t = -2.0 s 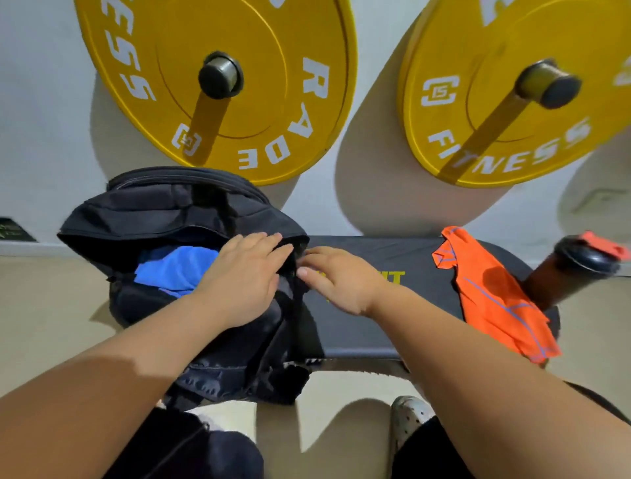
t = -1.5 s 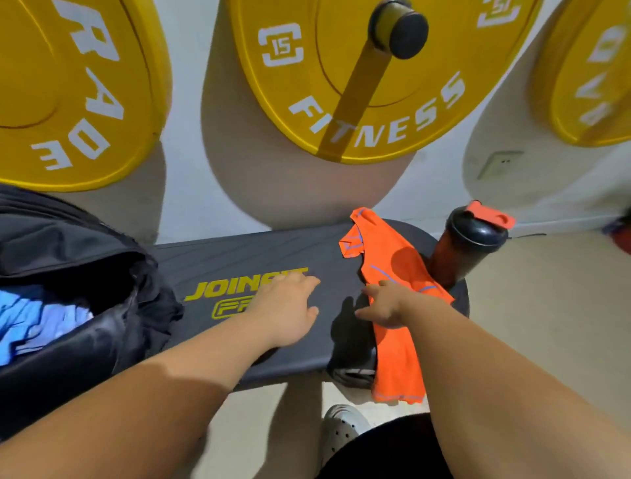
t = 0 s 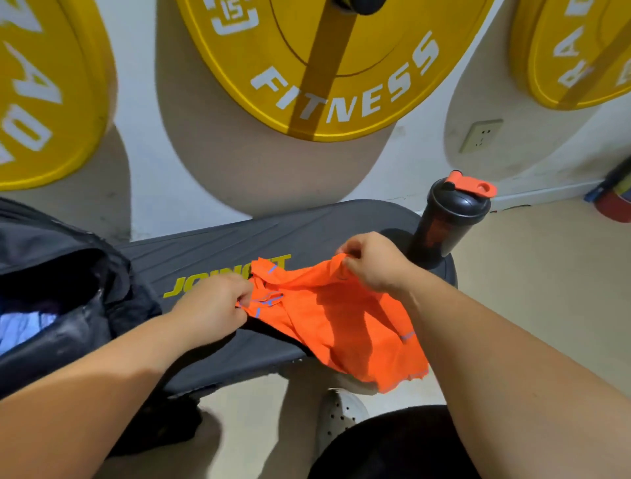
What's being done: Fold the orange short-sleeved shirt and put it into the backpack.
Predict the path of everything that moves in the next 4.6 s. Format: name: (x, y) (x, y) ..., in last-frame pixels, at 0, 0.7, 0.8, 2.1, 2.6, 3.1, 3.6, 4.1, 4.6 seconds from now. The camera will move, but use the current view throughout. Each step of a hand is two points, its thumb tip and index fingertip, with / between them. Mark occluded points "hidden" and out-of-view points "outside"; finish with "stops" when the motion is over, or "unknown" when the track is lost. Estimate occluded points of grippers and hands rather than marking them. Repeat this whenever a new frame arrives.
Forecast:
orange short-sleeved shirt: (340, 316) (285, 347) (287, 343) (236, 387) (222, 420) (243, 435) (256, 432) (277, 326) (276, 293)
left hand: (233, 312)/(235, 309) (259, 321)/(263, 285) (264, 322)/(271, 293) (157, 327)/(123, 324) (140, 337)/(125, 328) (114, 298)/(113, 274) (157, 314)/(164, 310) (210, 254)/(215, 253) (211, 222)/(216, 219)
right hand: (348, 262)/(337, 259) (320, 262)/(298, 260) (324, 261)/(307, 261) (395, 256)/(371, 250) (427, 248)/(401, 258) (418, 262)/(426, 249) (410, 298)/(379, 290) (355, 241)/(339, 243) (323, 231)/(314, 206)

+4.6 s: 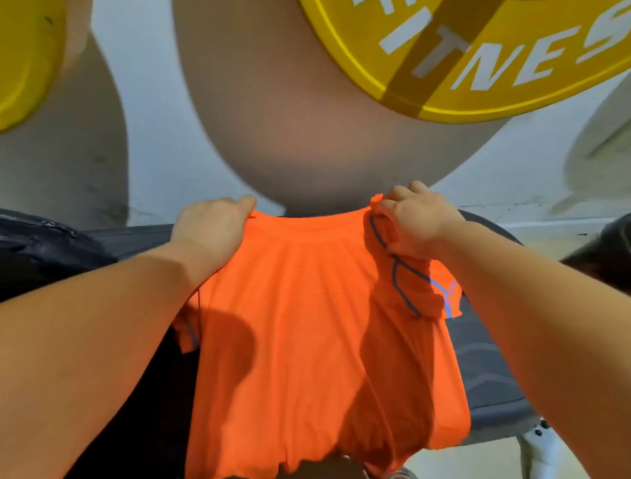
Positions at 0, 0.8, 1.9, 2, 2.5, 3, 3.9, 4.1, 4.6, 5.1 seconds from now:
orange short-sleeved shirt: (315, 336) (334, 337) (325, 348) (311, 347) (310, 340) (312, 339) (335, 347) (338, 339) (330, 348) (343, 386)
left hand: (233, 216)/(240, 213) (369, 323)/(346, 263) (260, 300)/(232, 256) (233, 299)/(206, 259) (201, 294)/(166, 272) (186, 270)/(184, 271) (310, 273)/(303, 263) (311, 293)/(291, 263) (297, 301)/(276, 258) (276, 451)/(263, 450)
right hand: (386, 248)/(376, 210) (433, 263)/(448, 252) (330, 262)/(340, 257) (332, 268)/(338, 243) (333, 286)/(347, 244) (282, 312)/(291, 263) (326, 284)/(334, 241) (336, 305)/(346, 256) (347, 306)/(352, 257) outside/(440, 478)

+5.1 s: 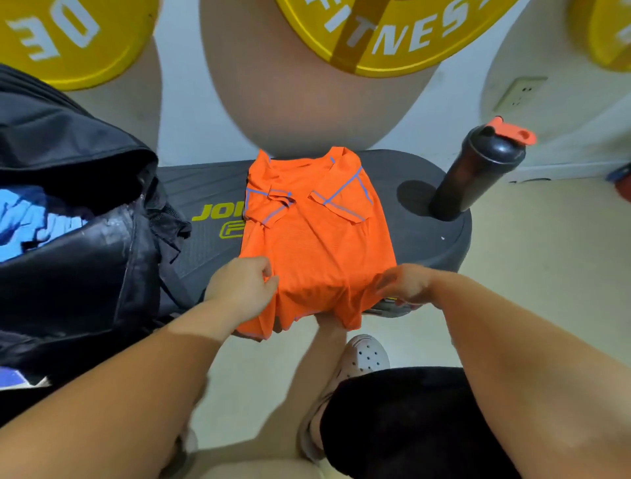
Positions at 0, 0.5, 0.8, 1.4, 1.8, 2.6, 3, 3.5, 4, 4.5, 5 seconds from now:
orange short-sleeved shirt: (314, 237) (312, 242) (311, 241) (317, 248) (318, 257) (318, 249) (317, 253) (321, 266) (317, 232) (313, 214) (312, 215)
left hand: (275, 273)/(267, 275) (255, 333)/(252, 321) (254, 333)/(248, 312) (249, 324)/(248, 319) (261, 338)/(276, 334) (274, 336)/(276, 316) (263, 342)/(271, 328) (259, 328)/(268, 317) (247, 255)/(258, 227) (262, 229)/(256, 203) (254, 252)/(236, 210)
right hand: (377, 296)/(376, 297) (378, 312)/(373, 291) (370, 315)/(365, 290) (400, 294)/(401, 295) (410, 306)/(388, 309) (403, 308)/(379, 314) (388, 322)/(380, 315) (393, 309)/(383, 301) (400, 238)/(383, 226) (372, 221)/(374, 198) (373, 230)/(374, 234)

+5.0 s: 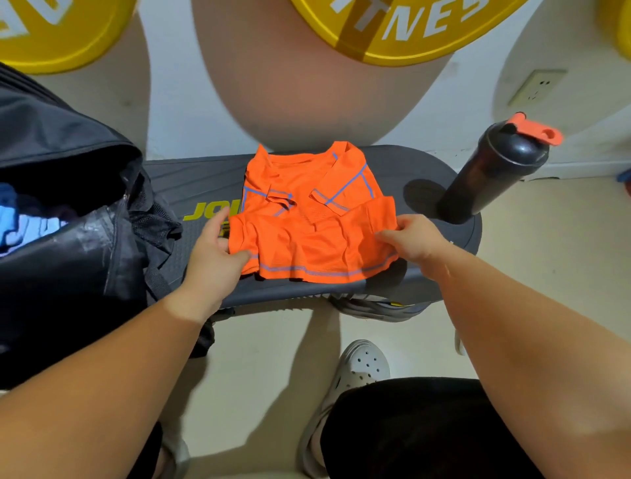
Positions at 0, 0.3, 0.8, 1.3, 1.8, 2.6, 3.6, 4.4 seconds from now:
orange short-sleeved shirt: (314, 217) (323, 233) (319, 240) (317, 222) (315, 222) (313, 223) (309, 228) (318, 226)
left hand: (250, 257)/(231, 211) (254, 274)/(249, 240) (229, 275)/(229, 265) (237, 194)/(240, 195) (250, 260)/(242, 265) (235, 262)/(228, 268) (264, 190)/(259, 176) (261, 161)/(256, 158)
right hand: (379, 235)/(380, 239) (411, 259)/(410, 256) (424, 252)/(423, 253) (390, 190)/(387, 190) (320, 256)/(323, 231) (297, 249)/(315, 214) (327, 186)/(333, 170) (354, 151)/(345, 150)

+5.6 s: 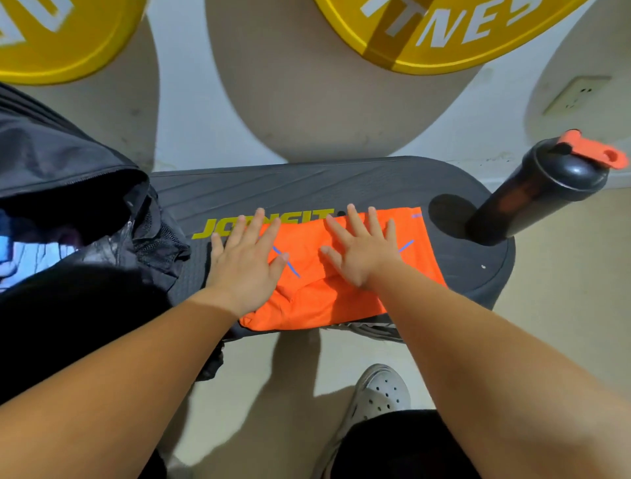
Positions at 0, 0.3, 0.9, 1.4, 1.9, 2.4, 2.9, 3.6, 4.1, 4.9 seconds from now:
orange short-sleeved shirt: (335, 269) (338, 269) (341, 270) (341, 269) (323, 259) (369, 265) (380, 262) (371, 260) (372, 264) (368, 239)
left hand: (287, 254)/(276, 218) (293, 259)/(275, 222) (285, 262)/(256, 233) (280, 258)/(274, 214) (245, 235)/(257, 217) (354, 215)/(361, 194) (396, 208)/(397, 188) (368, 246)/(353, 214) (366, 240)/(348, 210) (344, 208)/(352, 197)
right hand: (324, 248)/(330, 218) (343, 261)/(365, 228) (306, 268)/(321, 230) (305, 264)/(322, 228) (281, 252)/(298, 222) (386, 246)/(380, 210) (410, 244)/(414, 207) (385, 247)/(386, 212) (372, 232)/(376, 194) (391, 222)/(382, 197)

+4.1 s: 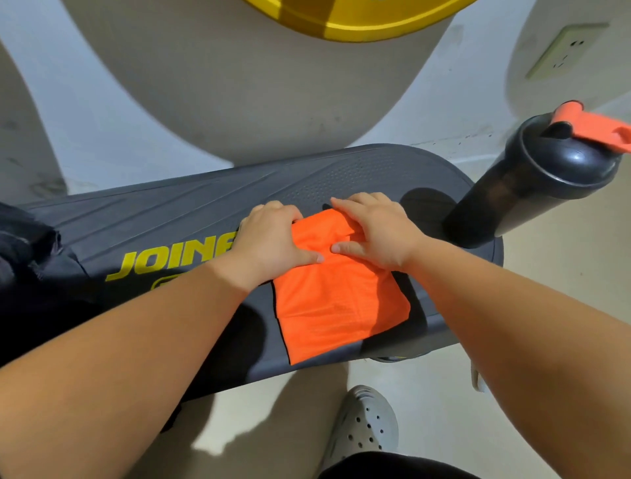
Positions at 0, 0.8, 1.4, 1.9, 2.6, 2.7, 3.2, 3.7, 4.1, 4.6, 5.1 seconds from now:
orange short-sleeved shirt: (335, 286) (323, 261) (335, 282) (323, 280) (326, 293) (319, 291) (55, 377) outside outside outside outside
left hand: (324, 258)/(302, 222) (288, 226)/(298, 210) (314, 275)/(311, 249) (335, 287)/(317, 239) (304, 299)/(304, 259) (296, 296)/(292, 260) outside unknown
right hand: (331, 247)/(333, 198) (350, 236)/(336, 206) (346, 288)/(357, 291) (336, 269)/(335, 230) (341, 278)/(318, 247) (338, 279)/(315, 248) (114, 324)/(48, 266) unknown

